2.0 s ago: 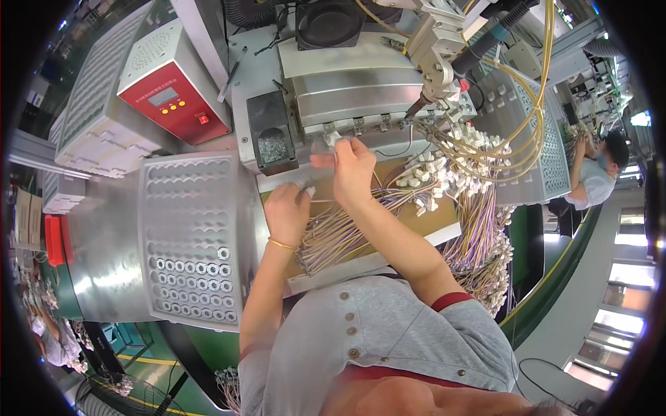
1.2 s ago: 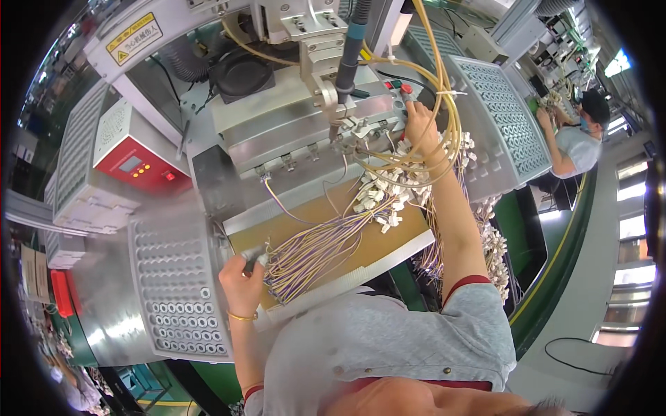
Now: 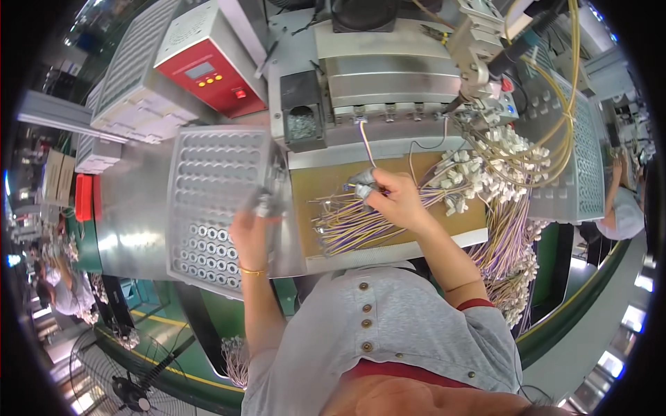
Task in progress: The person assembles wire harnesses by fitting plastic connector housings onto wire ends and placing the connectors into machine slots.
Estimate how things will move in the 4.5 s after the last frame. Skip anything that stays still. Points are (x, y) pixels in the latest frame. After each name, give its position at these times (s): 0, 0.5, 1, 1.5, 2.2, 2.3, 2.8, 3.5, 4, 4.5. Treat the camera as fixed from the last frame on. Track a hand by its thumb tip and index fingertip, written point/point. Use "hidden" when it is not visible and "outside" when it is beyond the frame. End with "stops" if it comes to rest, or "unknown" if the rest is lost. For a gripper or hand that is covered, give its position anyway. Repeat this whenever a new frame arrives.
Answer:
yellow and purple wire harness: (390, 193) (401, 198) (404, 199) (405, 202) (404, 173) (399, 175) (391, 168) (393, 159) stops
yellow and purple wire harness: hidden hidden hidden hidden hidden hidden hidden (361, 193) (382, 199) (443, 172)
small round connector housing: (262, 205) (351, 198) (358, 201) (364, 202) (400, 137) (400, 130) (392, 119) stops
left hand: (268, 208)/(262, 193) (350, 208)/(345, 181) (355, 214)/(349, 186) (355, 210)/(353, 188) (367, 195)/(365, 175) (364, 202)/(366, 189) (346, 202)/(349, 195) (326, 209)/(318, 184) (282, 207)/(276, 187) (179, 229)/(167, 230)
right hand: (363, 190)/(358, 183) (366, 200)/(368, 196) (372, 206)/(381, 199) (373, 207)/(384, 202) (396, 147)/(395, 145) (404, 137)/(404, 139) (399, 125)/(394, 129) (367, 192)/(360, 178) (345, 208)/(340, 197) (408, 159)/(412, 158)

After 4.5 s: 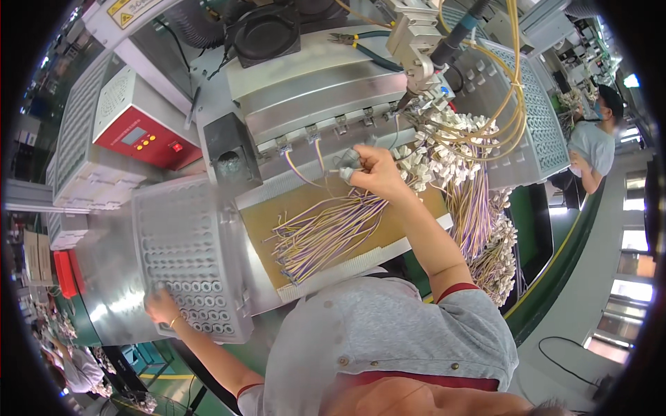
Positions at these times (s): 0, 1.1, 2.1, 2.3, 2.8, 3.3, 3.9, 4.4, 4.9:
yellow and purple wire harness: (380, 177) (341, 216) (349, 184) (351, 181) (359, 163) stops
small round connector housing: (158, 290) (297, 226) (349, 140) (348, 139) (342, 127) stops
small round connector housing: hidden hidden hidden hidden hidden hidden (266, 232) (299, 228) (310, 226)
left hand: (158, 288)/(147, 292) (298, 234)/(293, 214) (288, 234)/(292, 221) (272, 239)/(275, 227) (268, 246)/(272, 232) (171, 290)/(162, 295) (263, 238)/(253, 218) (302, 239)/(291, 214) (310, 232)/(305, 210)
right hand: (344, 173)/(347, 170) (315, 228)/(314, 222) (360, 144)/(358, 147) (360, 145)/(356, 145) (338, 197)/(338, 181) (316, 229)/(313, 222) (310, 222)/(315, 218) (316, 227)/(324, 222) (329, 222)/(337, 217)

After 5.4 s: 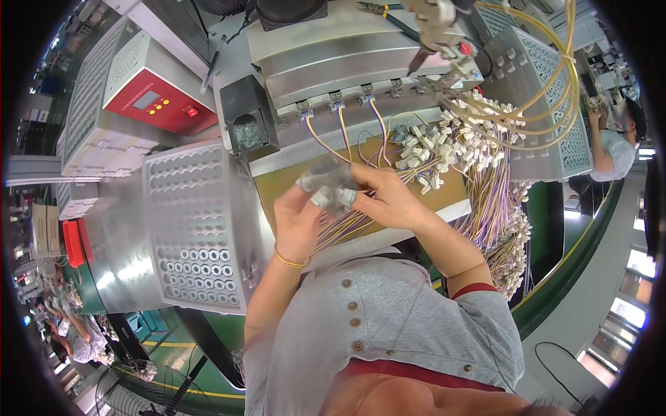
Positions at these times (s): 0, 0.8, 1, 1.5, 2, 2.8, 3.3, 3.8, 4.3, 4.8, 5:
yellow and purple wire harness: (375, 192) (401, 146) (401, 144) (401, 131) (401, 118) stops
yellow and purple wire harness: hidden hidden hidden (325, 196) (353, 192) (358, 194) (359, 195) (408, 170) (423, 143) (417, 114) (417, 114)
small round connector housing: (333, 191) (399, 103) hidden hidden hidden (395, 91) stops
small round connector housing: hidden hidden hidden hidden hidden (304, 202) (319, 201) (376, 158) (424, 101) (421, 91) (420, 86)
left hand: (324, 193)/(327, 178) (329, 200)/(333, 184) (332, 197)/(337, 184) (283, 222)/(281, 205) (187, 256)/(172, 258) (310, 212)/(300, 185) (318, 210)/(316, 190) (334, 196)/(328, 173) (324, 209)/(324, 208) (282, 221)/(281, 206) (283, 227)/(287, 212)
right hand: (345, 197)/(347, 191) (410, 110)/(409, 114) (407, 100)/(399, 102) (320, 213)/(317, 204) (339, 200)/(325, 189) (331, 203)/(330, 198) (336, 208)/(340, 202) (379, 160)/(377, 149) (433, 104)/(428, 109) (400, 157)/(401, 152) (315, 219)/(314, 208)

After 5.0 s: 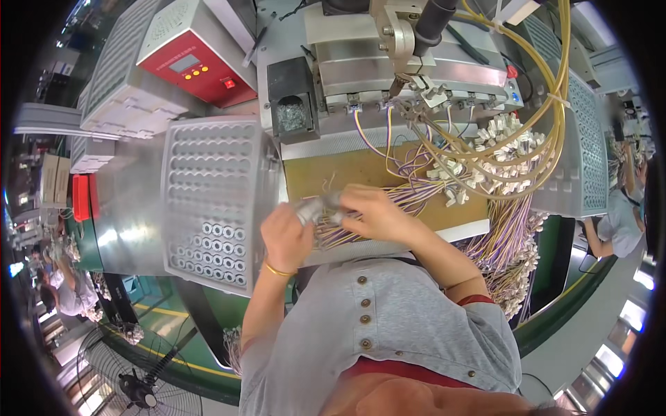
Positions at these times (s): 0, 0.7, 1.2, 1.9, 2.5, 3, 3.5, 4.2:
yellow and purple wire harness: (369, 208) (412, 198) (399, 199) (404, 197) (483, 163) hidden hidden hidden
small round connector housing: hidden (198, 229) (336, 198) (356, 193) (493, 126) hidden hidden hidden
left hand: (308, 216)/(316, 202) (205, 231)/(195, 231) (338, 210)/(329, 180) (349, 195)/(352, 181) (344, 199)/(353, 190) (307, 189)/(309, 178) (303, 190)/(308, 176) (218, 217)/(209, 206)
right hand: (344, 213)/(344, 202) (375, 200)/(375, 195) (363, 200)/(368, 196) (369, 204)/(369, 198) (491, 133)/(489, 143) (490, 118)/(486, 124) (371, 178)/(369, 165) (336, 181)/(335, 175)

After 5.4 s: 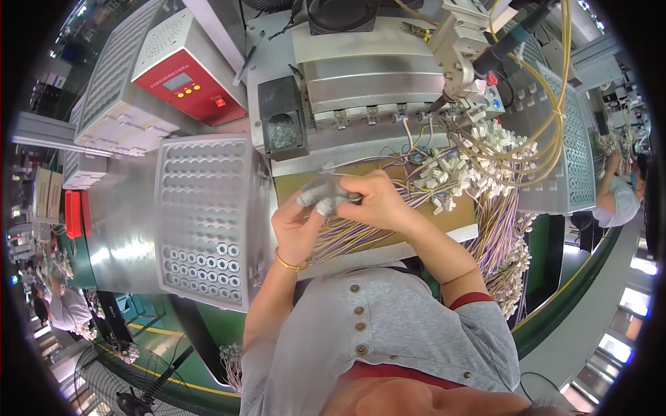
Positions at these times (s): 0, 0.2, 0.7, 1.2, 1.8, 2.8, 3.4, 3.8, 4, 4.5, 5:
yellow and purple wire harness: (375, 198) (369, 201) (371, 186) (361, 182) (364, 166) stops
yellow and purple wire harness: hidden hidden hidden hidden hidden hidden (371, 200) (381, 196) (377, 200) (385, 196) (394, 199)
small round connector housing: (329, 198) (322, 199) (349, 161) (340, 137) (341, 124) stops
small round connector housing: hidden hidden hidden hidden hidden hidden hidden hidden (213, 241) (332, 200) (349, 206)
left hand: (324, 205)/(321, 186) (315, 200)/(317, 186) (308, 199)/(315, 170) (290, 193)/(291, 178) (314, 203)/(310, 186) (321, 179)/(310, 161) (287, 211)/(282, 197) (220, 255)/(207, 249) (226, 243)/(214, 231) (331, 211)/(323, 183) (343, 219)/(338, 192)
right hand: (338, 207)/(348, 198) (333, 208)/(338, 203) (351, 163)/(353, 165) (348, 137)/(354, 148) (356, 195)/(355, 188) (349, 187)/(346, 176) (338, 197)/(336, 191) (344, 199)/(348, 193) (341, 201)/(344, 194) (349, 203)/(349, 194) (360, 207)/(365, 199)

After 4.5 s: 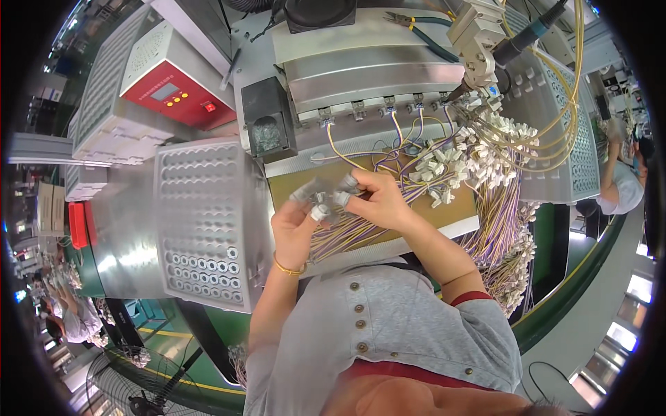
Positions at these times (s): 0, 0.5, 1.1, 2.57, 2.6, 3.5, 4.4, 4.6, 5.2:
yellow and purple wire harness: (377, 192) (386, 195) (408, 175) (370, 156) stops
yellow and purple wire harness: hidden hidden hidden (346, 197) (346, 198) (385, 196) stops
small round connector housing: (321, 199) (337, 205) (372, 159) (359, 114) stops
small round connector housing: hidden hidden hidden hidden hidden (210, 256) (330, 205) (336, 205) (340, 193)
left hand: (324, 208)/(316, 181) (336, 217)/(330, 189) (353, 189)/(355, 169) (291, 203)/(295, 190) (290, 205)/(294, 192) (222, 256)/(210, 254) (331, 215)/(324, 188) (338, 218)/(332, 190) (338, 199)/(343, 178)
right hand: (342, 200)/(341, 191) (353, 204)/(358, 195) (366, 170)/(368, 166) (340, 201)/(346, 198) (342, 201)/(349, 198) (354, 204)/(351, 195) (349, 206)/(353, 201) (354, 208)/(359, 201) (351, 204)/(346, 194)

